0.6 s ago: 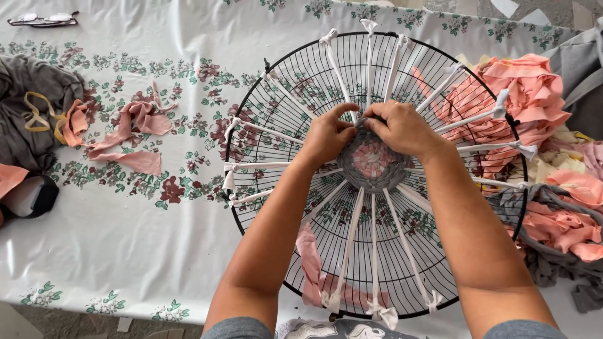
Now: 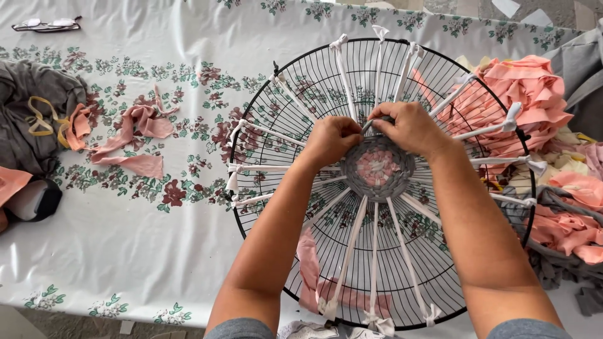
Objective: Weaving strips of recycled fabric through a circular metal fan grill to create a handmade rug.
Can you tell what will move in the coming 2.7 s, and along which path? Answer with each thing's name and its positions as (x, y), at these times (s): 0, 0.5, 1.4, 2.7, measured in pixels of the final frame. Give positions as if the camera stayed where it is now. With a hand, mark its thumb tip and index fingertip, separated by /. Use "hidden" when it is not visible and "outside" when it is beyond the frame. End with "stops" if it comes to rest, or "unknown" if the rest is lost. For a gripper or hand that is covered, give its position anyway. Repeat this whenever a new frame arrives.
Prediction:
gray fabric strip: (367, 125) (372, 100) (354, 109) (323, 152)
left hand: (357, 137)/(360, 133) (357, 139)/(360, 134) (358, 140)/(358, 135) (331, 148)/(343, 135)
right hand: (375, 117)/(374, 121) (385, 83)/(378, 76) (351, 114)/(346, 108) (359, 135)/(358, 130)

